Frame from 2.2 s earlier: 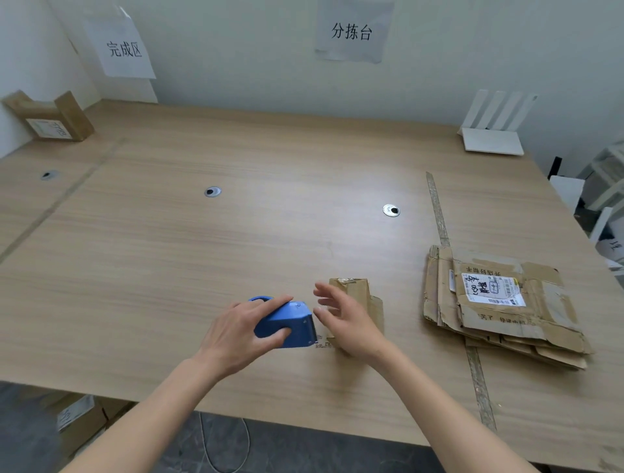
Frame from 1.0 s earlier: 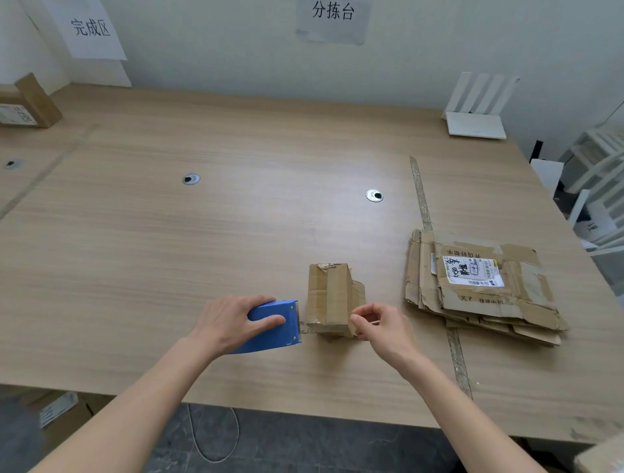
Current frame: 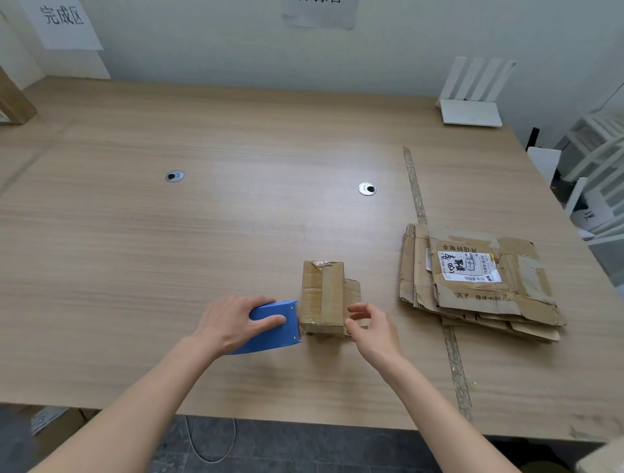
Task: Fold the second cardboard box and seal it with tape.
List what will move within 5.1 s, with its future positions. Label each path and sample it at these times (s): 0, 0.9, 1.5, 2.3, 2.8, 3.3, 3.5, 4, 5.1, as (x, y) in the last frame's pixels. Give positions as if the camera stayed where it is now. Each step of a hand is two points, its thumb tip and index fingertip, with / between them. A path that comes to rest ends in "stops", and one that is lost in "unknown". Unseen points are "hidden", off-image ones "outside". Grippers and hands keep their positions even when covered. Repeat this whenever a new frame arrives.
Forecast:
blue tape dispenser: (264, 327) (250, 321) (277, 320) (269, 306) (236, 314) stops
small narrow cardboard box: (326, 297) (326, 297) (326, 297) (324, 293) (332, 298) (332, 298) (333, 298) (336, 297) (341, 284)
left hand: (283, 313)/(277, 298) (270, 306)/(266, 294) (287, 304)/(262, 304) (274, 307)/(262, 284) (321, 323)/(321, 304) (317, 326)/(319, 305) (315, 325)/(321, 301) (320, 321)/(325, 292) (317, 279)/(323, 262)
right hand: (347, 319)/(347, 309) (318, 310)/(331, 276) (319, 313)/(333, 278) (290, 318)/(323, 282) (330, 323)/(331, 287) (339, 335)/(331, 289) (344, 327)/(332, 290) (337, 330)/(333, 291) (334, 293)/(346, 267)

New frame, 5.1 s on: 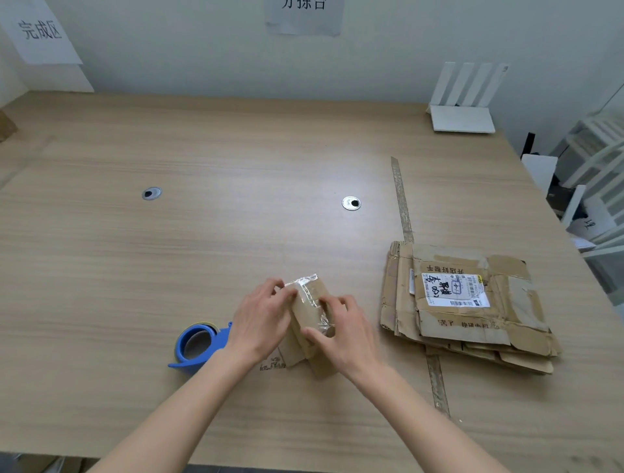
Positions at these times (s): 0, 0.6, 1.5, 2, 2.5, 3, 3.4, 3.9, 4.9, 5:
blue tape dispenser: (202, 347) (233, 339) (197, 338) (203, 344) (225, 343) (230, 338) (224, 340) (205, 339) (182, 338) (188, 336)
small narrow cardboard box: (308, 320) (292, 326) (282, 331) stops
left hand: (286, 309)/(294, 291) (244, 325)/(239, 305) (191, 352)/(205, 308) (203, 345)/(222, 304) (240, 328)/(250, 305) (245, 321)/(251, 303) (238, 326)/(242, 306) (220, 325)/(224, 304) (201, 326)/(209, 304) (210, 327)/(213, 307)
right hand: (303, 327)/(318, 295) (296, 343)/(309, 296) (246, 326)/(247, 288) (275, 335)/(272, 337) (347, 336)/(348, 339) (343, 330)/(342, 339) (324, 338)/(322, 345) (297, 343)/(300, 340) (248, 325)/(272, 286) (249, 326)/(273, 287)

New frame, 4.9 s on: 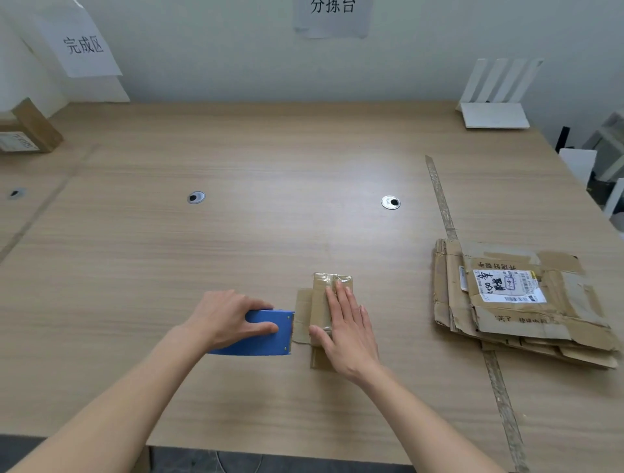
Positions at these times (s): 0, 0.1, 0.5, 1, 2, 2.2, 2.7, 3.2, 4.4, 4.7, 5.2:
blue tape dispenser: (258, 334) (262, 332) (279, 321) (254, 322) (242, 330) stops
small narrow cardboard box: (327, 317) (327, 317) (327, 317) (324, 310) (331, 318) (330, 318) (334, 319) (333, 316) (348, 282) (361, 209) outside
left hand: (276, 321)/(274, 301) (282, 323)/(277, 305) (287, 317)/(275, 304) (262, 346)/(253, 316) (317, 341)/(318, 317) (313, 343)/(318, 317) (312, 346)/(322, 316) (313, 345)/(322, 314) (343, 303)/(328, 262) (332, 231)/(344, 203) (376, 6)/outside
right hand: (313, 321)/(332, 284) (314, 322)/(333, 284) (315, 322)/(334, 285) (306, 327)/(328, 288) (337, 338)/(335, 299) (336, 337)/(335, 300) (349, 341)/(334, 299) (346, 340)/(335, 296) (359, 281)/(373, 260) (385, 198)/(386, 199) (410, 51)/outside

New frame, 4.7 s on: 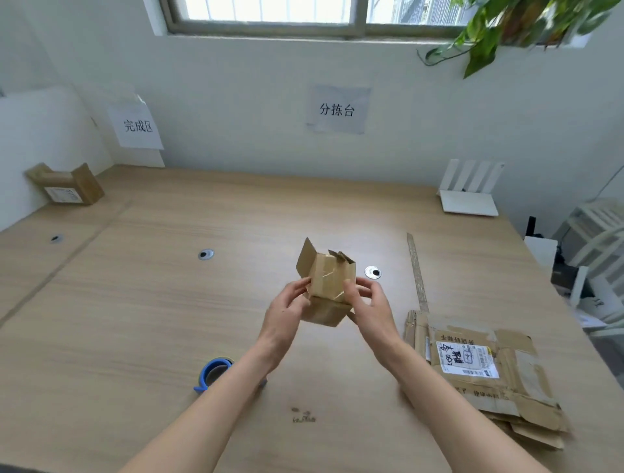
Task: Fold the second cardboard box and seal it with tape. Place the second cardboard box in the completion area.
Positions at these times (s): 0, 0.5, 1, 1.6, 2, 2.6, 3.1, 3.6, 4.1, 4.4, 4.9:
small narrow cardboard box: (328, 287) (298, 185) (68, 143) outside outside outside outside (44, 196) (53, 203) (55, 204) (61, 203)
left hand: (304, 302)/(315, 282) (310, 206)/(262, 158) (23, 170)/outside outside outside outside outside outside (9, 202)/(4, 192) (11, 202)/(8, 194) (6, 181)/(3, 171)
right hand: (345, 281)/(349, 280) (339, 212)/(339, 162) outside/(79, 47) outside outside outside outside (28, 192)/(41, 176) (51, 204)/(54, 186) (53, 205)/(59, 189) (48, 182)/(58, 166)

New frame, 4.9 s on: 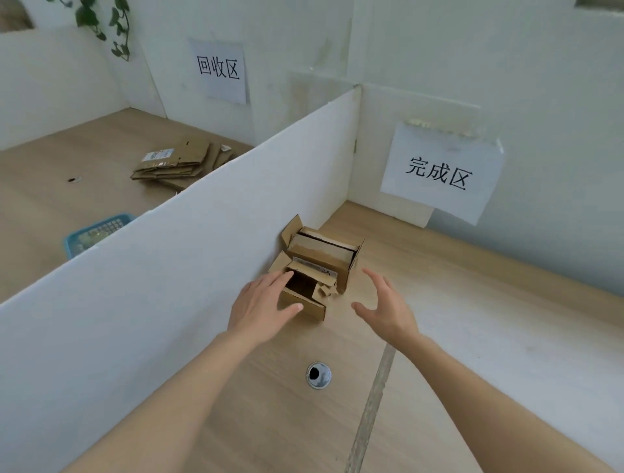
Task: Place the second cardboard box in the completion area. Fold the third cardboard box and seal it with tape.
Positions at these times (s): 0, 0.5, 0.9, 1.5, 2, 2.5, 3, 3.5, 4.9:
left hand: (302, 300)/(289, 265) outside unknown
right hand: (353, 301)/(364, 266) outside unknown

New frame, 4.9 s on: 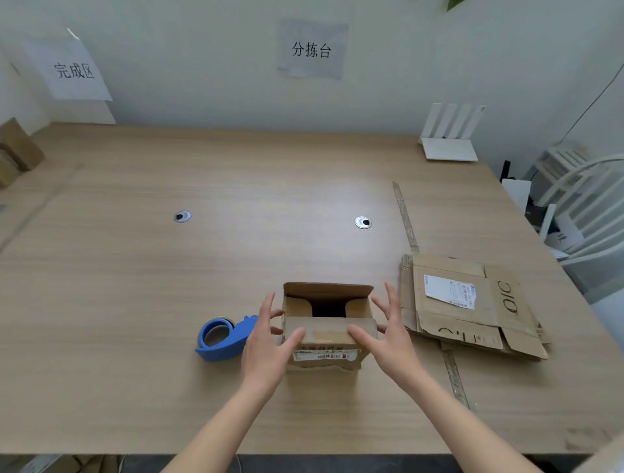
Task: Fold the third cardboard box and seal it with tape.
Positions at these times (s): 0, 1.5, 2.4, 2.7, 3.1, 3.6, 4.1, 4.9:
blue tape dispenser: (226, 338) (226, 338) (234, 323) (242, 277) (290, 285) (305, 317) (298, 317) (307, 316)
cardboard box with handwritten shipping label: (328, 327) (318, 328) (318, 329) (320, 331) (320, 331) (326, 343) (332, 338) (332, 338)
left hand: (304, 329)/(274, 290) (290, 322)/(293, 299) (218, 320)/(228, 302) (241, 267)/(239, 251) (301, 314)/(297, 253) (311, 345)/(320, 291) (308, 344)/(322, 288) (321, 323)/(329, 284)
right hand: (349, 329)/(383, 283) (344, 320)/(343, 294) (343, 320)/(343, 293) (342, 316)/(343, 290) (343, 317)/(344, 289) (348, 319)/(343, 289) (335, 303)/(329, 294) (374, 302)/(377, 311)

